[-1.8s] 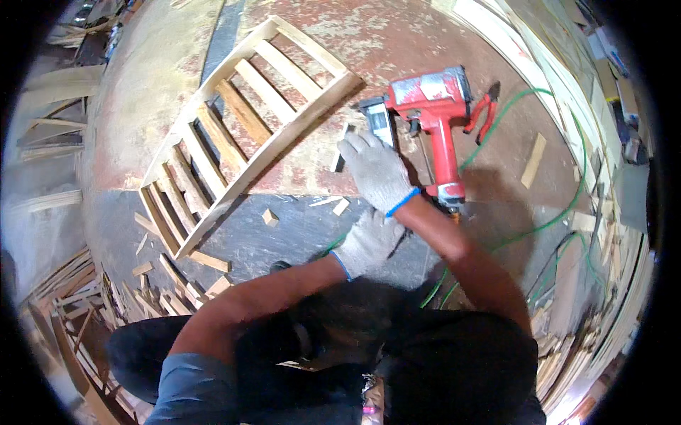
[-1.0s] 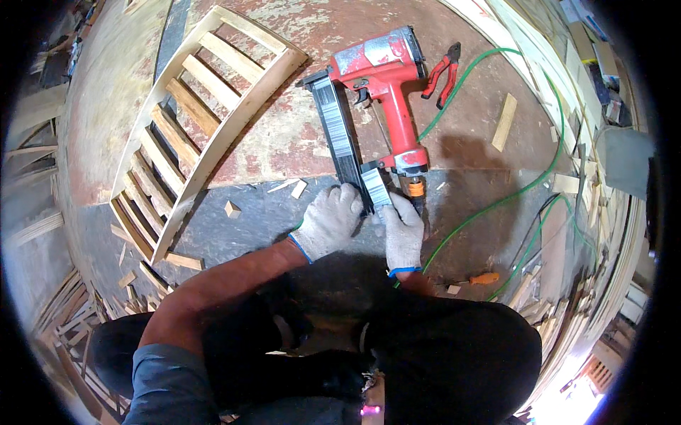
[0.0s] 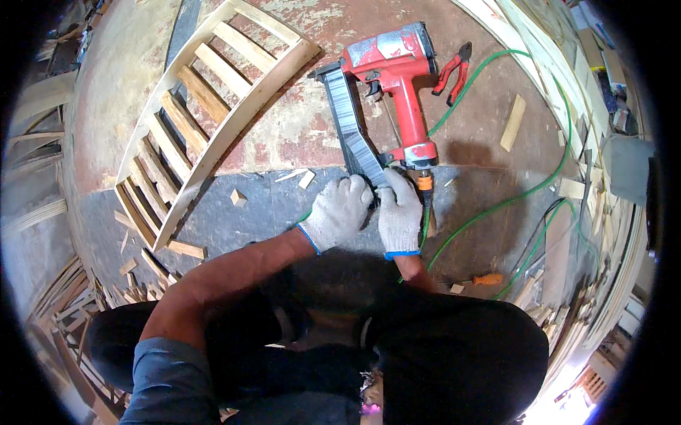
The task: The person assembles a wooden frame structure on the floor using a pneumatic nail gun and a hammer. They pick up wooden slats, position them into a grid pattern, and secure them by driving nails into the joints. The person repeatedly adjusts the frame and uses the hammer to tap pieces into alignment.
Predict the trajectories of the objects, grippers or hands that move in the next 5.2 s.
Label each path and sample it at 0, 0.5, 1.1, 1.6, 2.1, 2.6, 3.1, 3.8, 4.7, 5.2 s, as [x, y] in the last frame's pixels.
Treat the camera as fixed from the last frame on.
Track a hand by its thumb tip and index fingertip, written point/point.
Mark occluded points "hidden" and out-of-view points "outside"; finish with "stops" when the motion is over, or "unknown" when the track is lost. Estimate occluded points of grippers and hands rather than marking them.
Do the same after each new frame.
red pneumatic nail gun: [388, 96] [381, 97] [363, 84] [515, 127] [507, 181] [390, 224] [390, 224] hidden hidden hidden
strip of metal nails: [368, 165] [354, 163] hidden hidden hidden hidden hidden hidden hidden hidden
slatted wooden frame: [198, 117] [198, 117] [198, 117] [188, 121] [214, 105] [241, 119] [229, 115] [235, 107] [250, 96] [240, 88]
left hand: [366, 213]/[363, 197] [361, 211]/[357, 199] [199, 212]/[196, 191] [222, 156]/[214, 148] [225, 167]/[221, 159] [220, 224]/[205, 203] [204, 335]/[200, 337] [207, 327]/[202, 326] [220, 353]/[222, 352] [280, 363]/[270, 367]
right hand: [388, 187]/[387, 172] [375, 187]/[374, 173] [383, 112]/[391, 117] [523, 140]/[523, 140] [510, 197]/[511, 206] [460, 139]/[464, 140] [395, 151]/[395, 145] [395, 139]/[397, 135] [369, 88]/[378, 86] [359, 85]/[371, 83]

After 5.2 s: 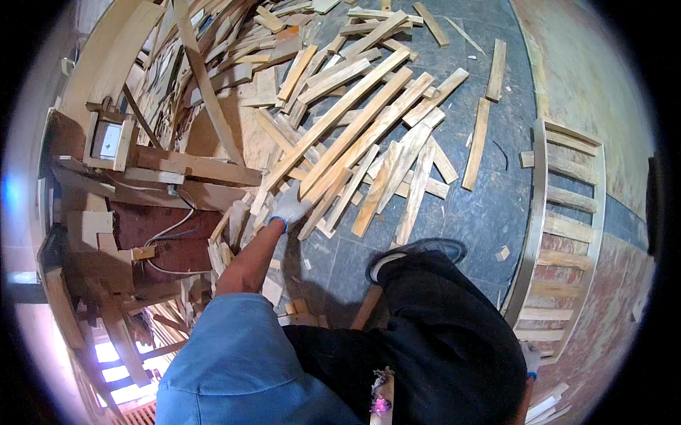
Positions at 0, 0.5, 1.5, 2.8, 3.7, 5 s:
long pale wooden slat: hidden hidden hidden [48, 169] [45, 179] [44, 186]
long pale wooden slat: hidden hidden hidden [61, 160] [57, 174] [58, 187]
long tan wooden slat: [351, 143] [352, 141] [347, 143] [320, 175] stops
left hand: [309, 202]/[299, 181] [316, 207]/[307, 201] [314, 210]/[304, 207] [57, 217]/[51, 216] [53, 216]/[52, 224] [56, 216]/[47, 207]
right hand: [522, 343]/[519, 349] [526, 346]/[522, 354] [526, 339]/[527, 341] [516, 329]/[523, 327] [511, 331]/[518, 325] [514, 336]/[518, 335]

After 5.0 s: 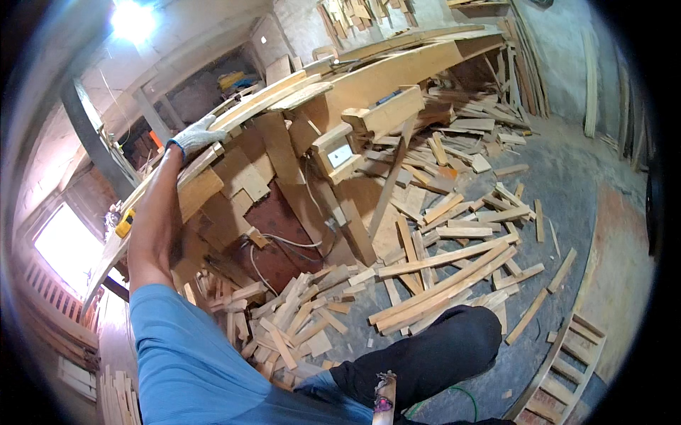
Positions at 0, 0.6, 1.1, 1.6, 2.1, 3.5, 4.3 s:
long wooden slat with brown grain: [239, 113] [247, 106] [240, 109] [230, 110] [507, 273] [494, 312] [540, 423]
long pale wooden slat: [239, 104] [247, 97] [240, 100] [231, 101] [508, 264] [534, 302] [534, 302]
long pale wooden slat: [245, 119] [250, 113] [246, 114] [235, 119] [499, 275] [484, 308] [481, 340]
left hand: [224, 135]/[213, 116] [216, 121]/[211, 119] [222, 133]/[214, 125] [235, 105]/[234, 81] [497, 269]/[506, 261] [489, 329]/[496, 325] outside

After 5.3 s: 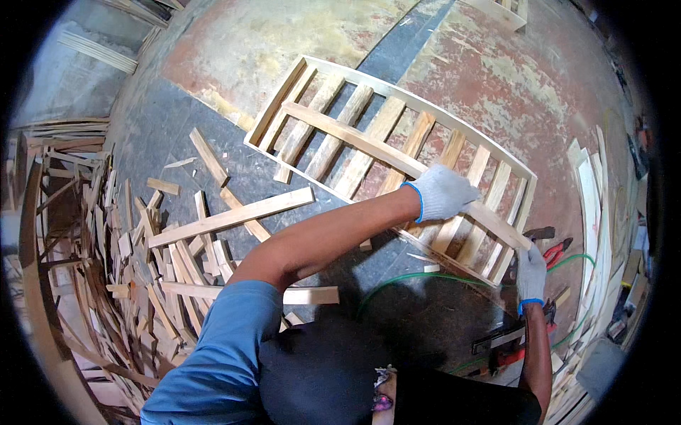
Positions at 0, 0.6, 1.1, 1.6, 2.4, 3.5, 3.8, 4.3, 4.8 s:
slatted wooden frame: [392, 157] [392, 157] [416, 165] [421, 165] [411, 170] [397, 162] [382, 148] stops
long wooden slat with brown grain: [404, 163] [408, 161] [425, 168] [425, 150] [412, 165] [399, 158] [385, 146] [386, 147] [384, 142]
left hand: [462, 203]/[460, 199] [457, 191]/[449, 184] [447, 189]/[448, 172] [452, 165]/[450, 151] [435, 188]/[443, 167] [350, 147]/[349, 128] [318, 113]/[316, 93] [323, 110]/[328, 93] [326, 107]/[334, 94]
right hand: [523, 245]/[520, 238] [513, 248]/[517, 240] [492, 248]/[501, 246] [491, 248]/[498, 246] [488, 251]/[492, 252] [478, 258]/[491, 249] [475, 237]/[481, 226] stops

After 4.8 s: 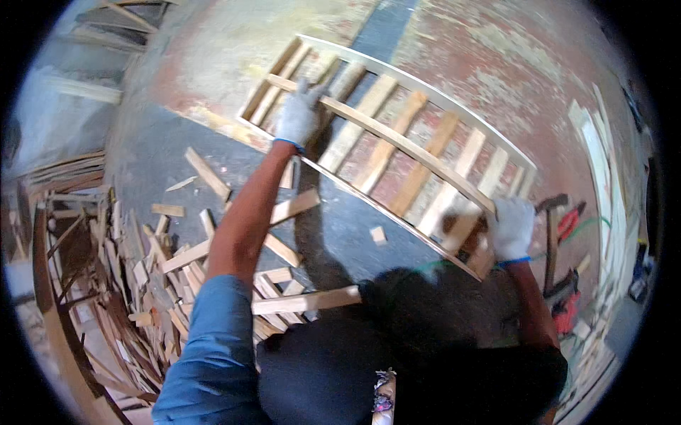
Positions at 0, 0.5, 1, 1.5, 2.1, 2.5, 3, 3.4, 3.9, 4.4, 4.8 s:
red pneumatic nail gun: [562, 306] [562, 306] [560, 308] [557, 308] [570, 325] [549, 283] [547, 273] stops
slatted wooden frame: [383, 138] [414, 162] stops
long wooden slat with brown grain: [383, 132] [391, 142] [388, 142] [386, 142] [391, 141] [402, 145] [406, 150] [407, 152] [406, 154] stops
left hand: [317, 106]/[323, 91] [427, 173]/[444, 148] [467, 201]/[470, 185] [466, 197]/[469, 182] [470, 201]/[468, 189] [470, 195]/[469, 189] [470, 196]/[467, 195] stops
right hand: [489, 212]/[494, 206] [532, 262]/[540, 254] [546, 309]/[551, 312] [548, 317]/[546, 318] [568, 320]/[560, 318] [554, 296]/[542, 309] [553, 284]/[543, 298] [552, 284]/[542, 297] [551, 285]/[541, 296] [547, 286]/[538, 295] [544, 285]/[535, 294]

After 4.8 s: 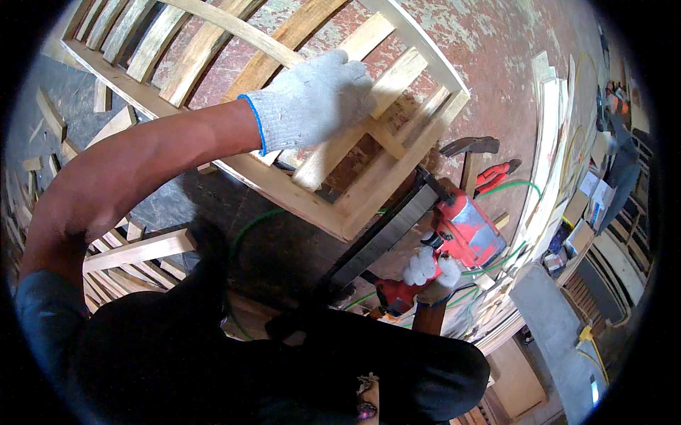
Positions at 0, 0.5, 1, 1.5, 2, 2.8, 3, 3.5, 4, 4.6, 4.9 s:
red pneumatic nail gun: [447, 234] [436, 235] [441, 235] [434, 231] [415, 231] [420, 223] [415, 225] [415, 236] [411, 229] [431, 230] [450, 239]
slatted wooden frame: [262, 57] [262, 57] [262, 57] [262, 57] [262, 57] [244, 25] [235, 35] outside outside [243, 22] [220, 46]
long wooden slat with brown grain: [266, 45] [265, 43] [262, 42] [249, 38] [247, 22] [247, 22] [238, 30] outside outside [256, 2] [233, 21]
left hand: [356, 116]/[350, 108] [351, 114]/[348, 105] [351, 111]/[346, 101] [344, 113]/[354, 100] [326, 103]/[342, 71] [183, 77]/[189, 78] [156, 77]/[162, 78] unknown
right hand: [446, 248]/[431, 254] [442, 253]/[429, 256] [440, 254]/[428, 256] [438, 251]/[426, 250] [426, 253]/[416, 243] [406, 222]/[400, 220] [422, 203]/[419, 198] [441, 230]/[427, 221] [406, 271]/[402, 265] [433, 247]/[428, 244] [450, 253]/[439, 261]

